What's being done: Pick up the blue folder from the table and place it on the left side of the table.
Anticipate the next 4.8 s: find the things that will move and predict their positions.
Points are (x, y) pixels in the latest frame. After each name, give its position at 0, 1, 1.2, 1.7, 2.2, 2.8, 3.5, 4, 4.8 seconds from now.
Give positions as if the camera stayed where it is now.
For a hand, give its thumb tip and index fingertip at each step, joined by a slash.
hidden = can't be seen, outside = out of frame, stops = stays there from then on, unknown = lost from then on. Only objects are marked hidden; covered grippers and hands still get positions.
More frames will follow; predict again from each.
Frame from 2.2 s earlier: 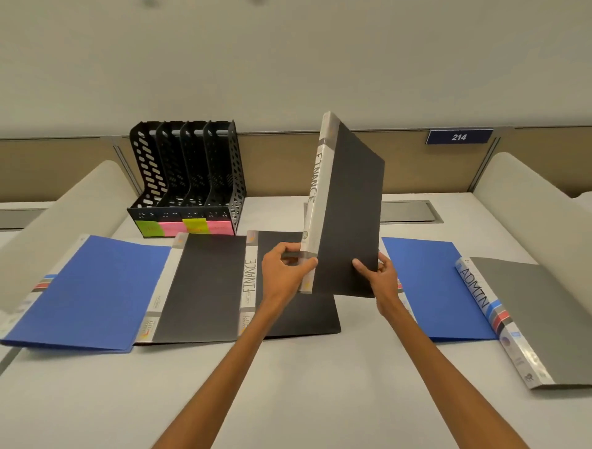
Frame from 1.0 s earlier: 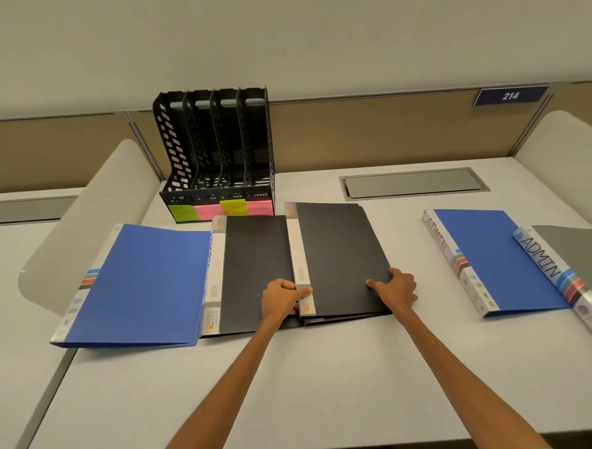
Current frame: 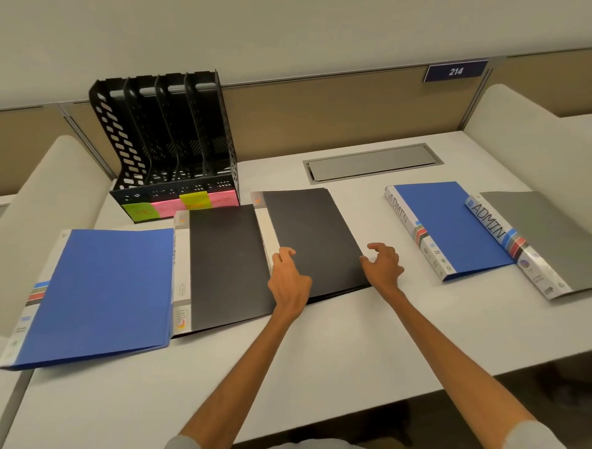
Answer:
blue ADMIN folder: (444, 229) (435, 227) (435, 227) (444, 217) (447, 182) (456, 147) (439, 139) (410, 167) (394, 216)
left hand: (299, 283)/(295, 258) (449, 248)/(422, 254) (456, 253)/(424, 250) (469, 234)/(442, 232) (475, 196)/(452, 192) (515, 145)/(476, 146) (500, 131)/(467, 136) (408, 175)/(401, 175) (364, 238)/(357, 237)
right hand: (363, 256)/(370, 247) (473, 241)/(482, 233) (472, 245)/(479, 234) (475, 235)/(480, 228) (477, 207)/(475, 207) (481, 183)/(451, 190) (440, 184)/(438, 187) (436, 187)/(446, 186) (418, 232)/(433, 218)

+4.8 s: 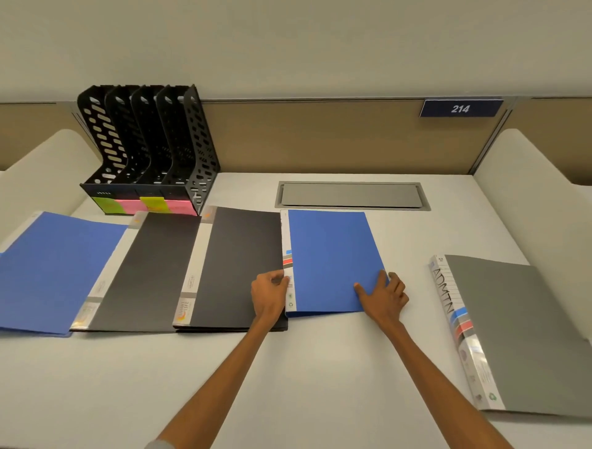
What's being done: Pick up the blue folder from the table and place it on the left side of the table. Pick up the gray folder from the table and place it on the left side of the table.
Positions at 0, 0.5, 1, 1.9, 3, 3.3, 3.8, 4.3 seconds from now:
gray ADMIN folder: (513, 331) (513, 331) (513, 331) (500, 331) (426, 237) (413, 220) (404, 215) (399, 222)
left hand: (287, 277)/(284, 274) (326, 269)/(327, 267) (435, 303)/(415, 321) (485, 361)/(460, 341) (419, 247)/(386, 225) (423, 236)/(398, 210) (423, 240)/(395, 209) (383, 250)/(358, 222)
right hand: (357, 284)/(383, 271) (387, 276)/(396, 270) (504, 315)/(515, 314) (544, 348)/outside (455, 259)/(466, 279) (433, 253)/(432, 273) (417, 258)/(421, 269) (434, 243)/(447, 261)

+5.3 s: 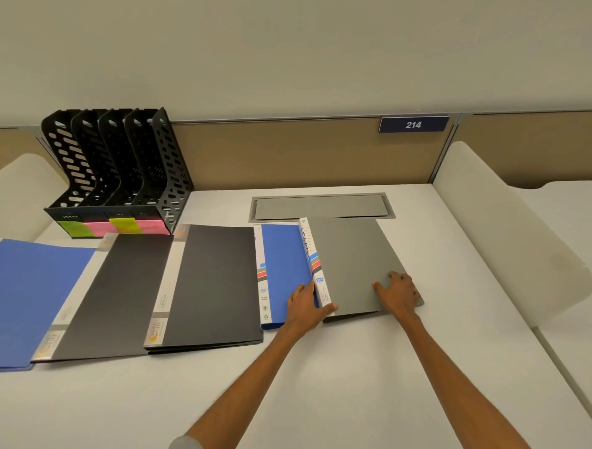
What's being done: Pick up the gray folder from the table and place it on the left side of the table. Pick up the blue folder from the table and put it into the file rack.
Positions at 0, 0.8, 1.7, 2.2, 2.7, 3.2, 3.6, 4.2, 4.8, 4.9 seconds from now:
blue HR folder: (32, 296) (32, 296) (32, 296) (32, 296) (32, 296) (32, 296) (32, 296) outside outside outside
left hand: (336, 303)/(318, 283) (298, 288)/(286, 271) (169, 278)/(166, 263) (123, 282)/(118, 269) (92, 298)/(84, 287) (38, 297)/(33, 287) outside outside outside outside
right hand: (376, 284)/(391, 276) (342, 270)/(346, 261) (200, 259)/(208, 252) (155, 264)/(163, 256) (125, 271)/(131, 263) (71, 273)/(83, 266) (24, 288)/(38, 277) (14, 314)/(39, 289) (9, 309)/(36, 289) (8, 302)/(36, 285)

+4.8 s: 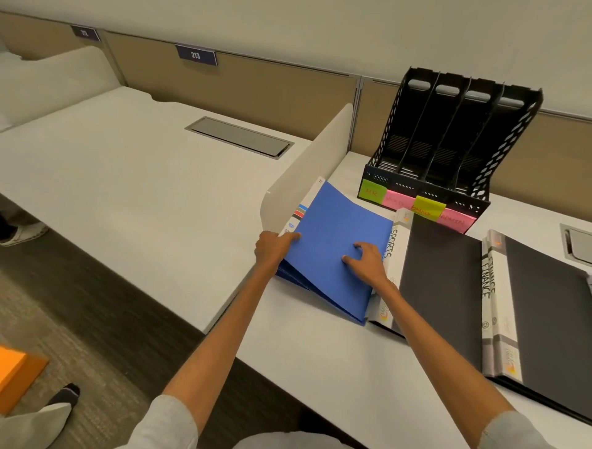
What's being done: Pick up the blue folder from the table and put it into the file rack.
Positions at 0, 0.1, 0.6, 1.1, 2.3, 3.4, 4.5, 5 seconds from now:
blue HR folder: (333, 245) (335, 244) (359, 190) (394, 129) (435, 66) (414, 104) (412, 94) (414, 95)
left hand: (297, 234)/(286, 238) (301, 231)/(298, 234) (345, 221)/(334, 209) (394, 186)/(378, 175) (425, 138)/(404, 122) (389, 169)/(382, 153) (381, 162)/(363, 167) (388, 165)/(372, 161)
right hand: (344, 257)/(357, 245) (346, 251)/(358, 242) (367, 166)/(380, 168) (367, 124)/(411, 98) (407, 82)/(459, 31) (391, 120)/(428, 91) (383, 123)/(417, 98) (384, 122)/(417, 101)

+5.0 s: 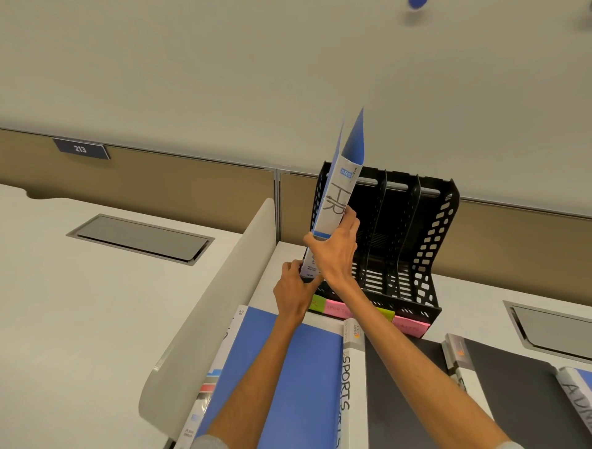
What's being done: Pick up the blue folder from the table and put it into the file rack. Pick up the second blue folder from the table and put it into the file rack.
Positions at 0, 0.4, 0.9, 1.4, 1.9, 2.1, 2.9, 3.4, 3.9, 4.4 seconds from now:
blue HR folder: (335, 199) (333, 201) (326, 202) (308, 209) (323, 213) (323, 213) (313, 218) (310, 234) (322, 273) (322, 273)
left hand: (323, 274)/(303, 267) (321, 273)/(304, 268) (301, 273)/(295, 278) (307, 272)/(297, 272) (327, 274)/(301, 270) (323, 274)/(302, 269) (317, 277)/(301, 276) (321, 282)/(303, 276) (298, 312)/(276, 289) (273, 344)/(245, 313)
right hand: (307, 233)/(340, 207) (306, 233)/(337, 206) (303, 233)/(333, 204) (300, 253)/(322, 220) (321, 180)/(361, 150) (332, 161)/(333, 148) (319, 160)/(310, 184) (311, 191)/(303, 202) (319, 238)/(338, 213) (316, 316)/(332, 291)

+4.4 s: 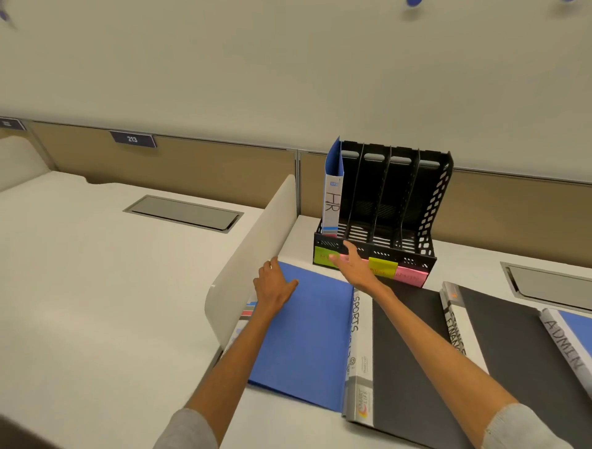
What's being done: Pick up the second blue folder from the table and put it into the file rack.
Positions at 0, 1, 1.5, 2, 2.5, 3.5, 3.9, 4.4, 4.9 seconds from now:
blue HR folder: (296, 333) (300, 336) (308, 309) (317, 264) (336, 227) (366, 204) (359, 185) (346, 193) (348, 190)
left hand: (297, 280)/(274, 258) (272, 324)/(261, 321) (298, 292)/(287, 287) (329, 261)/(312, 245) (356, 233)/(326, 212) (388, 215)/(355, 188) (378, 197)/(347, 172) (355, 240)/(330, 222) (352, 249)/(325, 223)
right hand: (331, 256)/(344, 241) (308, 348)/(319, 322) (321, 311)/(328, 298) (337, 246)/(337, 244) (376, 155)/(365, 148) (366, 110)/(359, 113) (357, 98)/(350, 96) (361, 109)/(346, 132) (354, 121)/(343, 130)

